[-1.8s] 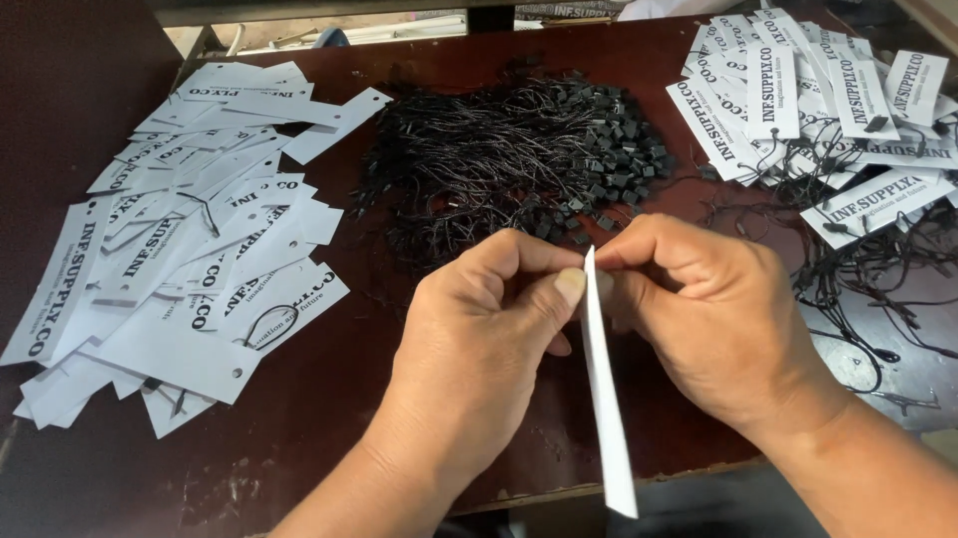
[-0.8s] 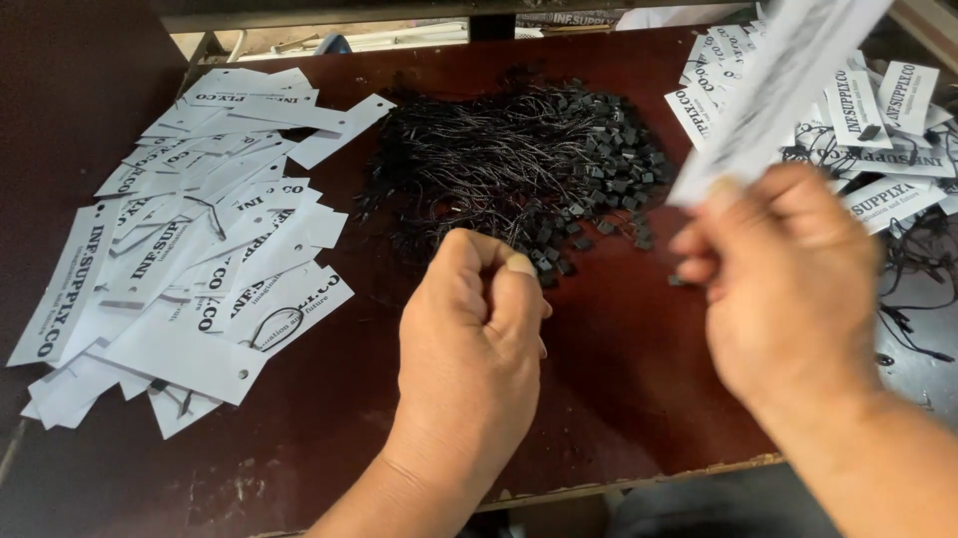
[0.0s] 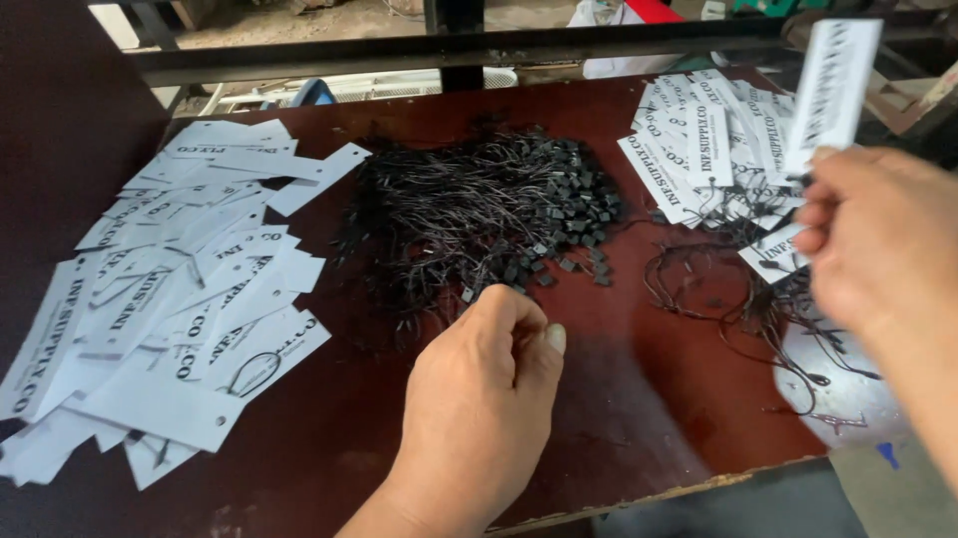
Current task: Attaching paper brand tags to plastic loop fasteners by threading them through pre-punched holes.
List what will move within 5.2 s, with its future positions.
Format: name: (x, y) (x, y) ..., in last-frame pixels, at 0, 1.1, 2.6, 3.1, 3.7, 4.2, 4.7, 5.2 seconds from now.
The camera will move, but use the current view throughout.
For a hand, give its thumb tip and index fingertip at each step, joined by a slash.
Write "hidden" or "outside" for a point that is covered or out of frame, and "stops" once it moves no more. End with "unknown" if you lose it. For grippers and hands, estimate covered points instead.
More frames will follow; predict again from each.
black string loop fastener: hidden hidden hidden (612, 245) (611, 252) (581, 297) (582, 303) (574, 342)
left hand: (550, 335)/(536, 348) (363, 276)/(404, 306) (578, 333)/(574, 276) (522, 247)/(530, 253) (466, 241)/(474, 250) (557, 264)/(575, 245) (580, 265)/(572, 208) (262, 255)/(237, 211)
right hand: (817, 159)/(822, 161) (590, 327)/(579, 295) (596, 324)/(597, 314) (691, 246)/(687, 236) (735, 249)/(737, 241) (635, 276)/(627, 233) (567, 312)/(580, 327) (575, 291)/(577, 309)

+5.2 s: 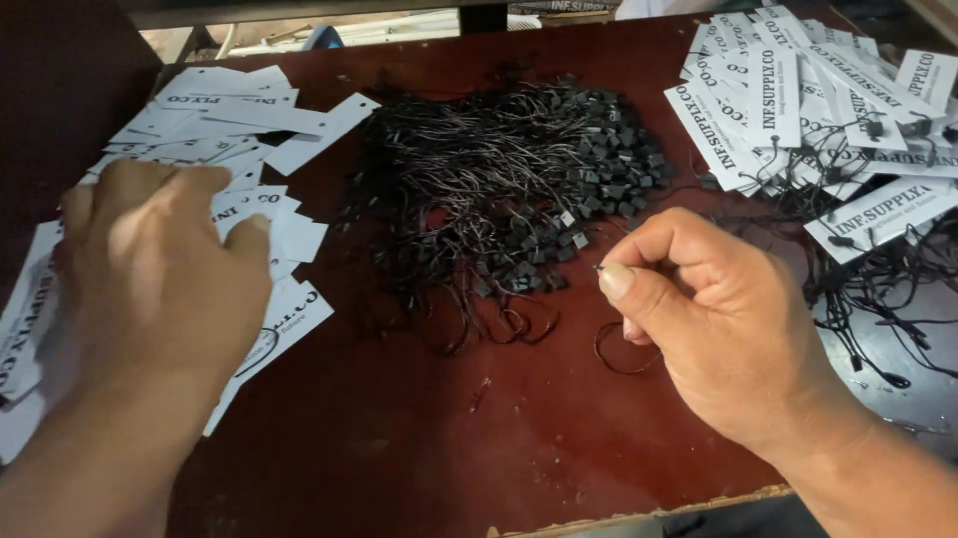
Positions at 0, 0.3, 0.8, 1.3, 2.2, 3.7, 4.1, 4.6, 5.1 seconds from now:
left hand: (256, 223)/(230, 173) (214, 246)/(154, 228) (274, 243)/(222, 196) (255, 204)/(231, 196) (259, 249)/(268, 216) (238, 189)/(272, 201) (242, 195)/(262, 207) (266, 256)/(245, 238) (242, 256)/(213, 216)
right hand: (611, 273)/(612, 294) (606, 283)/(609, 301) stops

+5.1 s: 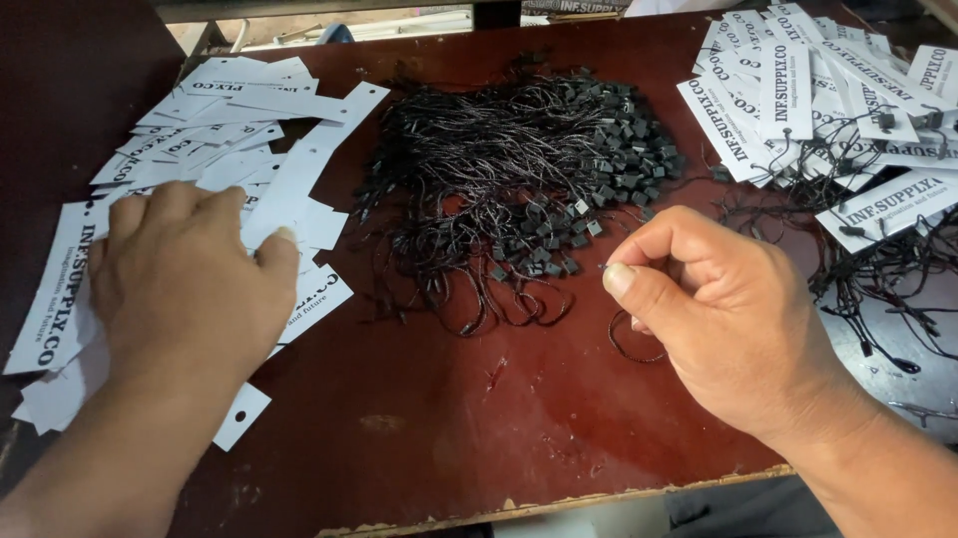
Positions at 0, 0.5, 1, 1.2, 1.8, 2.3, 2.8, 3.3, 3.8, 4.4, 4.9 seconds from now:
white paper brand tag: (284, 191) (287, 194) (321, 182) (398, 184) (573, 291) (598, 330) (618, 274) (590, 363) (651, 167) (897, 48) hidden
black string loop fastener: (617, 321) (615, 321) (616, 320) (617, 318) (627, 315) (654, 304) hidden hidden hidden hidden hidden
left hand: (263, 240)/(234, 202) (263, 223)/(222, 217) (253, 205)/(250, 226) (326, 237)/(326, 242) (500, 327)/(518, 321) (636, 281)/(628, 278) (619, 282)/(636, 254) (611, 246)/(613, 275) (539, 249)/(560, 271) (549, 311)/(539, 328) (530, 307)/(538, 317)
right hand: (617, 272)/(621, 292) (618, 270)/(622, 290) (620, 271)/(623, 289) (628, 263)/(631, 283) (658, 241)/(646, 240) (641, 248)/(643, 251) (640, 249)/(644, 254) (609, 275)/(620, 277) (639, 269)/(647, 259) (865, 118)/(872, 128) outside

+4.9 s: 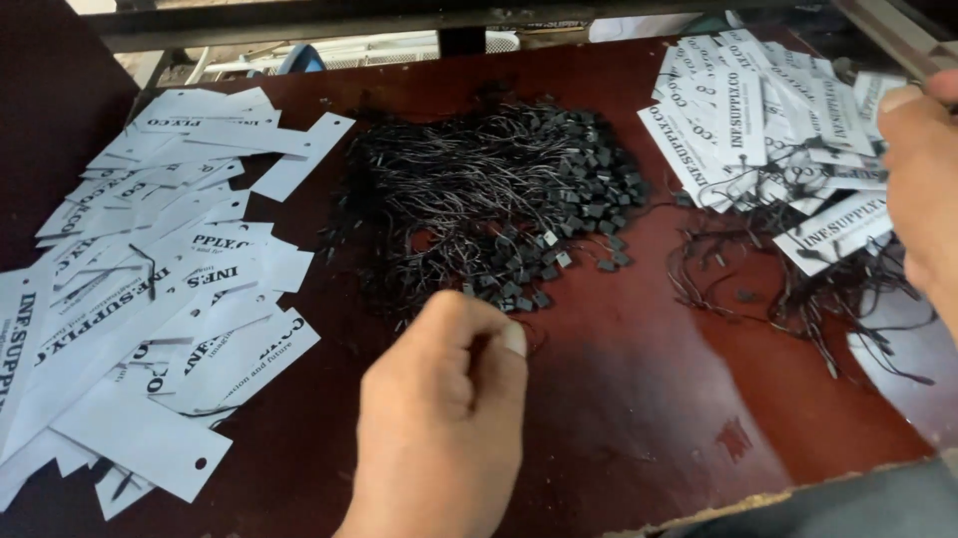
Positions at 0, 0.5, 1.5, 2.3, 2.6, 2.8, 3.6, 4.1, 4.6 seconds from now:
black string loop fastener: hidden hidden hidden (598, 237) (562, 255) (560, 253) (611, 250) (550, 258) (551, 279)
left hand: (501, 343)/(509, 352) (437, 275)/(444, 287) (547, 280)/(574, 264) (529, 233)/(526, 238) (543, 242)/(549, 256) (531, 242)/(542, 250) (516, 244)/(533, 245) (522, 256)/(540, 244) (537, 274)/(541, 233)
right hand: (901, 93)/(905, 91) (557, 303)/(542, 281) (600, 277)/(594, 265) (673, 251)/(646, 229) (561, 300)/(541, 227) (576, 263)/(564, 287) (701, 255)/(684, 281) (584, 290)/(566, 248) (565, 289)/(572, 288)

